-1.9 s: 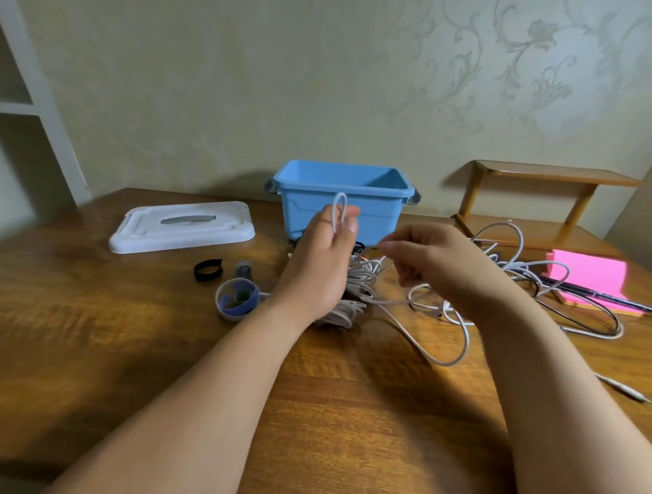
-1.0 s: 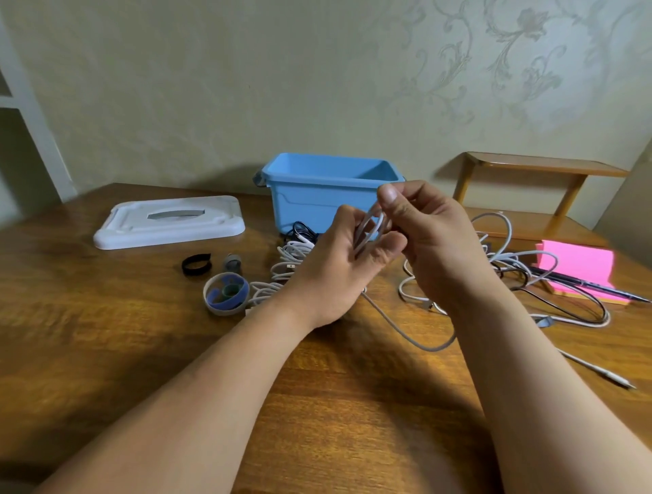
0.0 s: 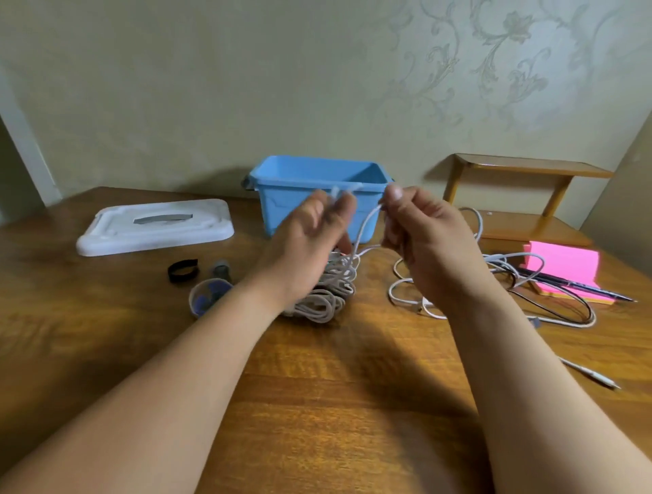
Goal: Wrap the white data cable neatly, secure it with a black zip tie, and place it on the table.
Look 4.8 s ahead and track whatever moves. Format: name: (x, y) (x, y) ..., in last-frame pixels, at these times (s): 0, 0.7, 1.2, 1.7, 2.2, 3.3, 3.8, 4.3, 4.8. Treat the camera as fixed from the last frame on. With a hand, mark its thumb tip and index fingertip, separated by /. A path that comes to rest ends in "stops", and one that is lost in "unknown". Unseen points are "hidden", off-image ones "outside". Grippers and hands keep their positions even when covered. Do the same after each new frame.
white data cable: (344, 209) (316, 210) (264, 206) (334, 221) (292, 210) (255, 201) (339, 225) (308, 207) (299, 202)
left hand: (354, 196)/(352, 224) (343, 205)/(342, 218) (277, 176)/(288, 198) (363, 222)/(363, 236) (319, 194)/(303, 231) (271, 180)/(283, 198) (371, 230)/(364, 232) (326, 211)/(333, 212) (319, 189)/(333, 207)
right hand: (385, 190)/(381, 215) (332, 239)/(329, 232) (355, 254)/(344, 249) (377, 227)/(373, 206) (376, 211)/(377, 211) (349, 255)/(384, 272) (383, 203)/(375, 204) (373, 208)/(367, 210) (354, 238)/(349, 212)

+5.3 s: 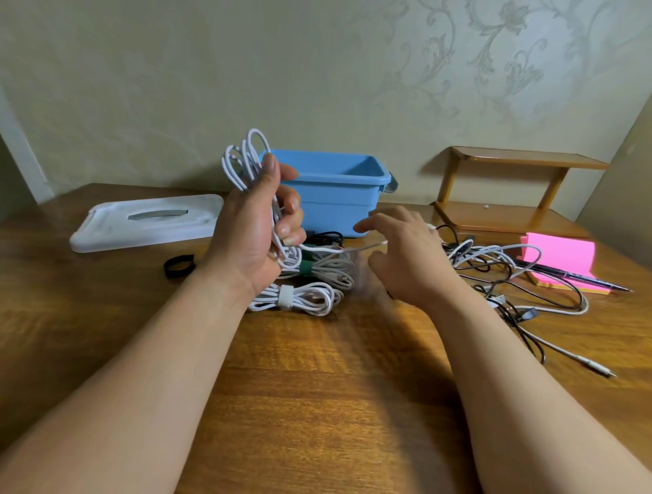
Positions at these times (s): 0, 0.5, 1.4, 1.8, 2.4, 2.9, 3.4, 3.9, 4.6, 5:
white data cable: (263, 194) (340, 220) (249, 196) (338, 223) (332, 219) (323, 208) (120, 205) (89, 213) (337, 210) (367, 210)
black cable tie: (179, 266) (179, 266) (179, 266) (179, 266) (179, 266) (179, 266) (179, 266) (160, 247) (383, 190) (351, 223)
left hand: (271, 161)/(294, 178) (356, 225)/(365, 237) (255, 159)/(276, 181) (365, 236)/(368, 226) (356, 222)/(364, 213) (329, 216)/(330, 195) (125, 208)/(148, 231) (101, 208)/(125, 230) (356, 213)/(352, 234) (374, 241)/(374, 241)
right hand: (377, 254)/(355, 232) (363, 212)/(376, 187) (350, 243)/(347, 244) (368, 213)/(360, 216) (360, 220)/(348, 205) (328, 165)/(320, 168) (215, 233)/(209, 236) (162, 248)/(167, 254) (380, 209)/(368, 219) (364, 231)/(362, 251)

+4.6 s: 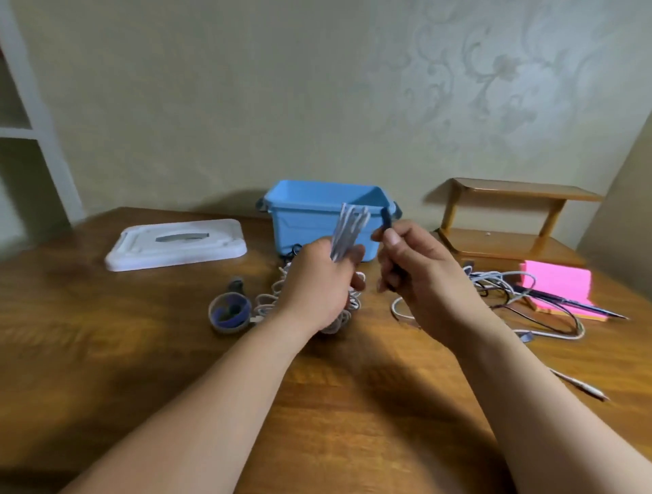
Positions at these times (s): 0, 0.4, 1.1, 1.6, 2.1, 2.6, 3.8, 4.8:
white data cable: (346, 238) (374, 240) (364, 238) (371, 247) (364, 251) (386, 238) (381, 233) (343, 237)
black cable tie: (387, 222) (361, 251) (356, 250) (359, 257) (351, 260) (370, 248) (376, 250) (354, 249)
left hand: (363, 241)/(359, 259) (379, 267)/(379, 266) (341, 233)/(350, 239) (353, 232)/(373, 247) (353, 237)/(372, 261) (371, 241)/(362, 234) (365, 240)/(375, 261) (300, 302)/(308, 292)
right hand: (384, 239)/(374, 247) (370, 258)/(369, 276) (366, 261)/(369, 274) (371, 270)/(360, 263) (364, 268)/(353, 262) (376, 258)/(371, 257) (383, 250)/(385, 264) (350, 253)/(353, 245)

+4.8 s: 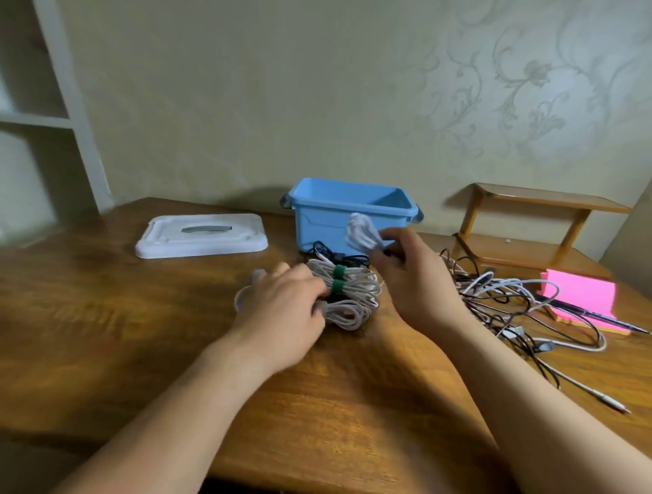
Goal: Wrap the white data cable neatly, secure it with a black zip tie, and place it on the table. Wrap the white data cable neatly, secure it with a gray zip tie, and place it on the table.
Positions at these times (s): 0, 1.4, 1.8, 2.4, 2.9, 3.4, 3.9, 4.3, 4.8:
white data cable: (369, 236) (404, 345) stops
black cable tie: (390, 247) (310, 417) stops
black USB cable: (536, 361) (536, 361) (519, 373) (507, 345) (497, 335) (463, 326) (452, 324) (453, 325) (436, 328)
left hand: (323, 297)/(330, 289) (411, 320)/(418, 312) (533, 404)/(501, 354) (473, 323)/(447, 357) (452, 337)/(442, 340) (435, 286)/(438, 296) (429, 282)/(429, 291) (419, 284)/(419, 290) (393, 265)/(399, 262)
right hand: (374, 252)/(376, 244) (553, 317)/(547, 318) (520, 355)/(513, 342) (511, 306)/(499, 306) (508, 280)/(508, 276) (455, 267)/(458, 257) (457, 299)/(455, 287) (463, 287)/(454, 294) (470, 285)/(451, 275)

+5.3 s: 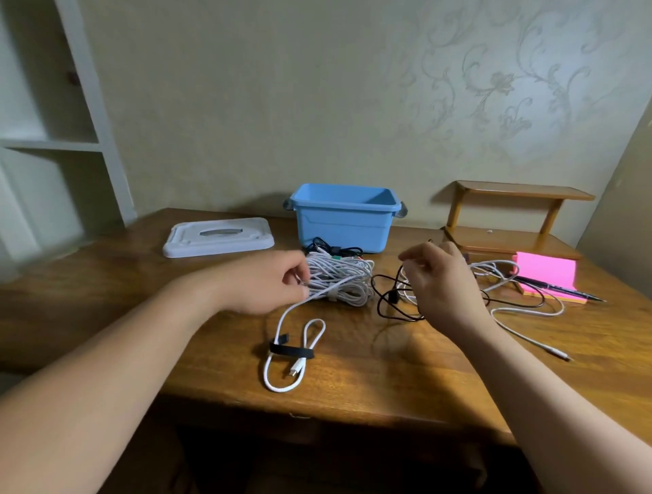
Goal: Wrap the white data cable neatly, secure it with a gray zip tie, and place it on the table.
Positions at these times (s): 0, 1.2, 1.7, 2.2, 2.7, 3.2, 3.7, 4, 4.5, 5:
white data cable: (328, 273) (303, 269) (307, 266) (313, 260) (329, 258) (334, 256) (347, 246) (350, 243) (355, 252) (359, 256)
black cable tie: (290, 350) (273, 328) hidden hidden hidden hidden hidden hidden hidden hidden
black USB cable: (397, 297) (393, 335) stops
left hand: (314, 291)/(312, 284) (289, 308)/(284, 314) (302, 274)/(312, 266) (314, 338)/(306, 329) (309, 318)/(304, 313) (293, 290)/(292, 286) (340, 232)/(336, 235) (324, 231)/(330, 230) (335, 266)/(353, 233) (332, 272)/(339, 266)
right hand: (409, 260)/(401, 256) (294, 331)/(295, 333) (380, 238)/(369, 224) (332, 262)/(337, 260) (339, 261)/(337, 268) (343, 259)/(354, 279) (347, 251)/(353, 274) (367, 234)/(348, 255) (350, 256)/(369, 265) (391, 229)/(376, 257)

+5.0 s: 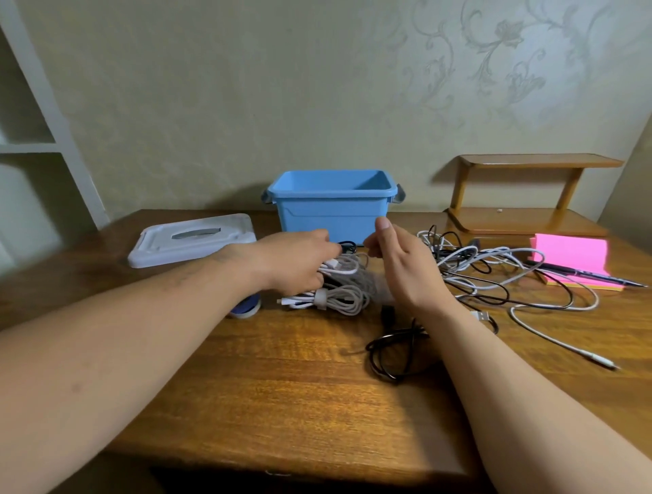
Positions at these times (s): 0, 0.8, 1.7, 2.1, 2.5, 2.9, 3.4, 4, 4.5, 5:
white data cable: (338, 265) (341, 223) (258, 211) (198, 216) (188, 229) (201, 217) (331, 218) (341, 221) (326, 214) (318, 206)
black cable tie: hidden hidden hidden (227, 301) (243, 303) (243, 303) (243, 303) (243, 303) hidden hidden
gray cable tie: (245, 273) (245, 273) (245, 273) (245, 273) (245, 273) (253, 242) (350, 236) (368, 224) (350, 232) (361, 238)
left hand: (320, 275)/(326, 267) (334, 240)/(329, 241) (273, 233)/(273, 238) (217, 231)/(214, 243) (210, 240)/(208, 250) (219, 230)/(224, 237) (339, 234)/(337, 245) (357, 233)/(362, 238) (336, 231)/(342, 234) (327, 220)/(331, 235)
right hand: (384, 219)/(370, 253) (386, 205)/(352, 237) (296, 286)/(285, 291) (256, 285)/(255, 288) (249, 252)/(253, 256) (250, 243)/(255, 241) (345, 226)/(347, 227) (363, 230)/(360, 239) (352, 235)/(343, 249) (361, 213)/(363, 216)

